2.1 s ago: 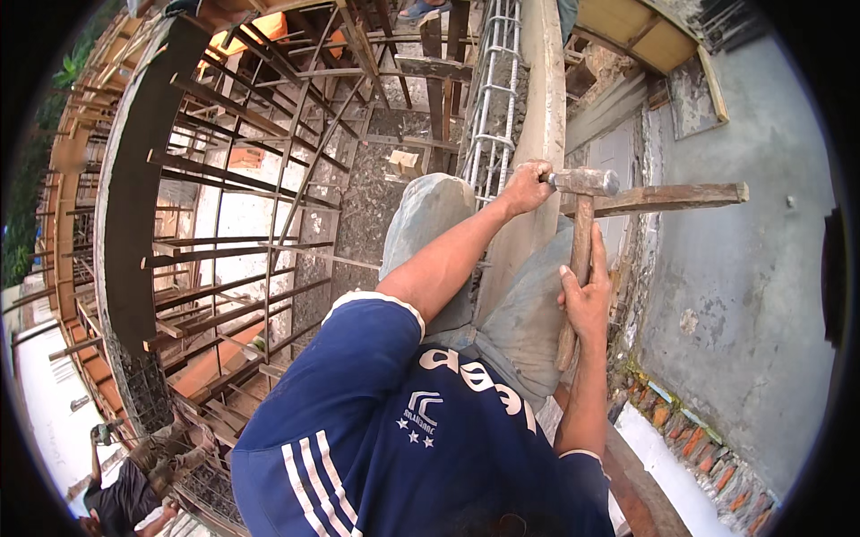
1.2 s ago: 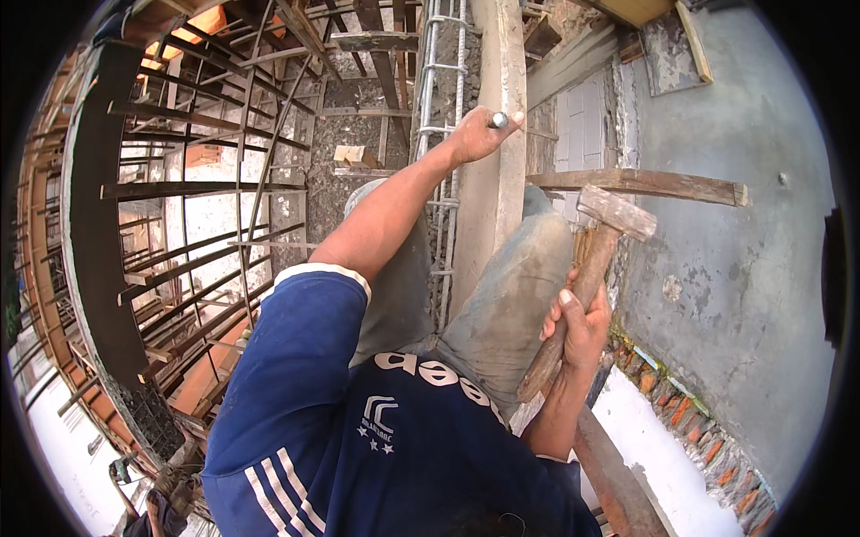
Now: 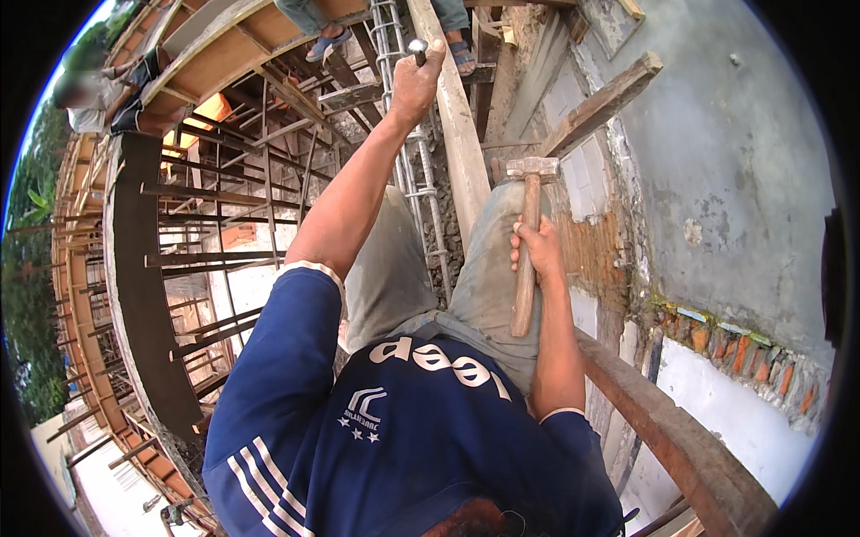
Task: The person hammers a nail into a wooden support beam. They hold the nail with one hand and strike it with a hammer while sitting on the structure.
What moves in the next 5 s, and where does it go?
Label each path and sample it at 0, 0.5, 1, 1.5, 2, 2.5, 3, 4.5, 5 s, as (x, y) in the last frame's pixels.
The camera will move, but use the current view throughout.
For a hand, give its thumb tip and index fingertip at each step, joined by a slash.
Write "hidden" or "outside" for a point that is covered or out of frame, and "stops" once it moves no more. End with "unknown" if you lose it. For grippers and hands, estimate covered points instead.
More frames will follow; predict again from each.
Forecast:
short sledgehammer with wooden handle: (529, 223) (774, 165) (524, 120) (492, 157) (536, 225) (563, 216) (600, 227) (640, 230) (549, 90)
long steel chisel: (418, 54) (463, 78) (457, 89) (460, 168) (461, 255) (459, 128) (462, 140) (435, 52) (473, 44)
left hand: (445, 47)/(444, 74) (486, 73)/(470, 92) (471, 81)/(461, 96) (475, 104)/(473, 101) (483, 230)/(466, 248) (480, 124)/(461, 142) (486, 134)/(460, 144) (464, 45)/(451, 67) (502, 46)/(487, 56)
right hand: (518, 225)/(522, 223) (646, 139)/(701, 111) (514, 145)/(530, 87) (492, 169)/(493, 112) (524, 240)/(548, 200) (545, 245)/(582, 185) (568, 257)/(626, 203) (606, 254)/(679, 213) (534, 119)/(575, 48)

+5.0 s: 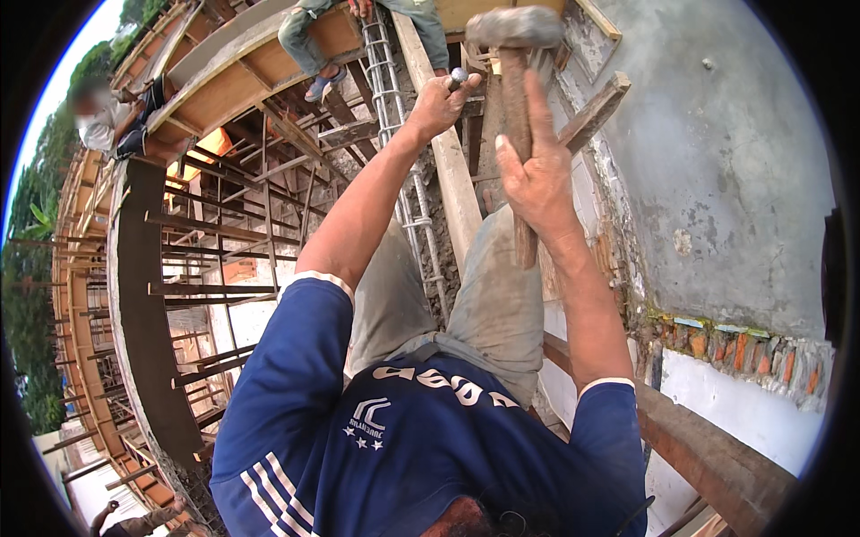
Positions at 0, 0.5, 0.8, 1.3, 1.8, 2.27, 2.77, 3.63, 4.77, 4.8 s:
short sledgehammer with wooden handle: (517, 118) (760, 80) (487, 135) (461, 130) (638, 14) (720, 48) (482, 98) hidden (509, 245) (507, 245)
long steel chisel: (454, 81) (454, 76) (419, 88) (405, 91) (392, 93) (393, 92) (397, 94) (434, 92) (438, 65) (432, 84)
left hand: (479, 80)/(467, 91) (475, 75)/(467, 91) (443, 82)/(442, 95) (432, 76)/(427, 96) (416, 86)/(408, 108) (421, 82)/(414, 107) (420, 88)/(415, 105) (440, 87)/(437, 105) (450, 62)/(443, 85) (452, 73)/(444, 98)

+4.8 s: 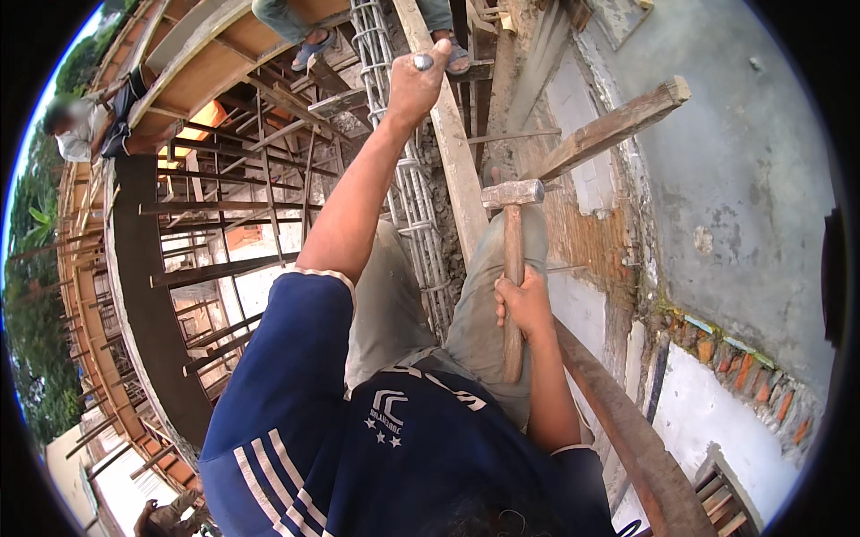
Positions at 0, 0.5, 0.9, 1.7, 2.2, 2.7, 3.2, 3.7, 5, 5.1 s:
short sledgehammer with wooden handle: (513, 255) (521, 253) (521, 257) (587, 294) (722, 492) (712, 444) (713, 445) (543, 320) (525, 266) (545, 263)
long steel chisel: (422, 63) (400, 168) (349, 132) (404, 120) (441, 134) (481, 208) (474, 197) (477, 202) (451, 153) (461, 152)
left hand: (448, 48)/(438, 79) (431, 145)/(422, 173) (366, 95)/(373, 128) (442, 96)/(427, 123) (479, 136)/(446, 155) (544, 232)/(520, 228) (549, 223)/(526, 219) (533, 207)/(514, 215) (485, 125)/(486, 139) (491, 120)/(490, 132)
right hand: (499, 280)/(504, 282) (503, 274)/(509, 272) (502, 277)/(509, 274) (549, 327)/(559, 320) unknown

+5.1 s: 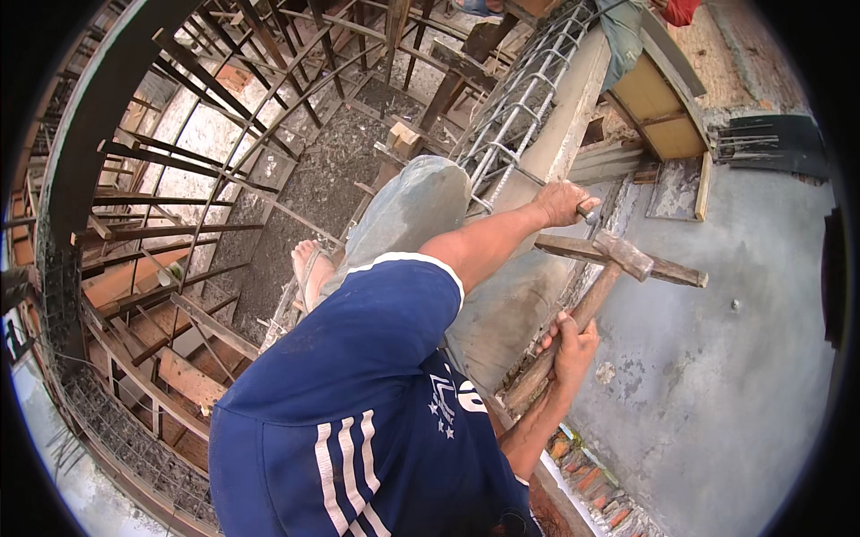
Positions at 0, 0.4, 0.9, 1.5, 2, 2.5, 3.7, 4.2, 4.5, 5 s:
short sledgehammer with wooden handle: (589, 306) (648, 306) (539, 292) (539, 276) (547, 282) (711, 403) (539, 310) (542, 309) (542, 306) (550, 312)
long steel chisel: (554, 192) (555, 187) (592, 114) (598, 103) (604, 135) (597, 173) (627, 132) (333, 97) (334, 162) (338, 220)
left hand: (596, 197)/(580, 200) (598, 198)/(582, 202) (605, 126)/(587, 126) (610, 116)/(591, 122) (621, 158)/(597, 159) (609, 192)/(580, 182) (674, 27)/(616, 73) (303, 64)/(320, 87) (302, 138)/(318, 151) (358, 220)/(359, 224)
right hand: (564, 311)/(566, 316) (614, 289)/(613, 293) (522, 295)/(523, 296) (524, 278)/(522, 282) (534, 285)/(533, 286) (727, 402)/(725, 401) (526, 309)/(526, 307) (533, 308)/(531, 307) (532, 308)/(530, 307) (542, 316)/(539, 314)

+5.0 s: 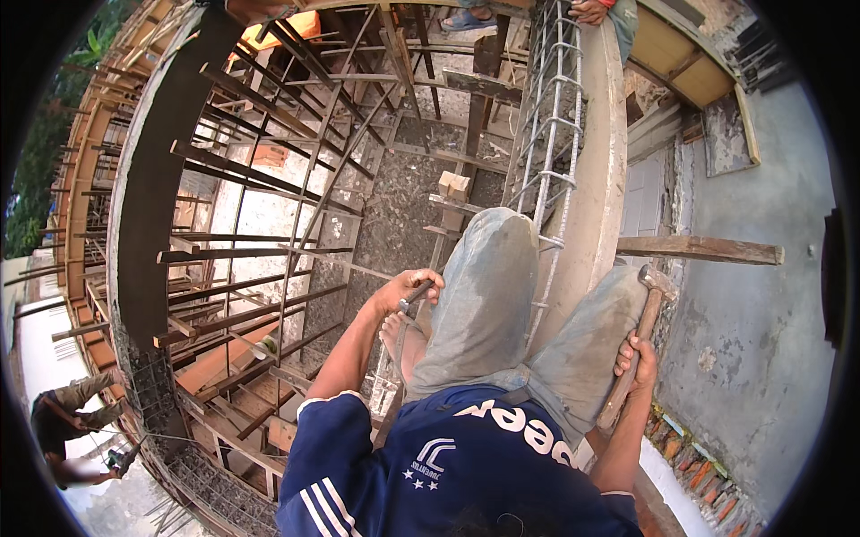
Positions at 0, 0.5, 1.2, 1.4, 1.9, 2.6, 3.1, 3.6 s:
left hand: (437, 288)/(440, 290) (412, 307)/(415, 304) (420, 279)/(410, 290) (406, 280)/(395, 289) (410, 280)/(393, 287) (413, 281)/(403, 288) (455, 292)/(450, 295) (436, 280)/(425, 293)

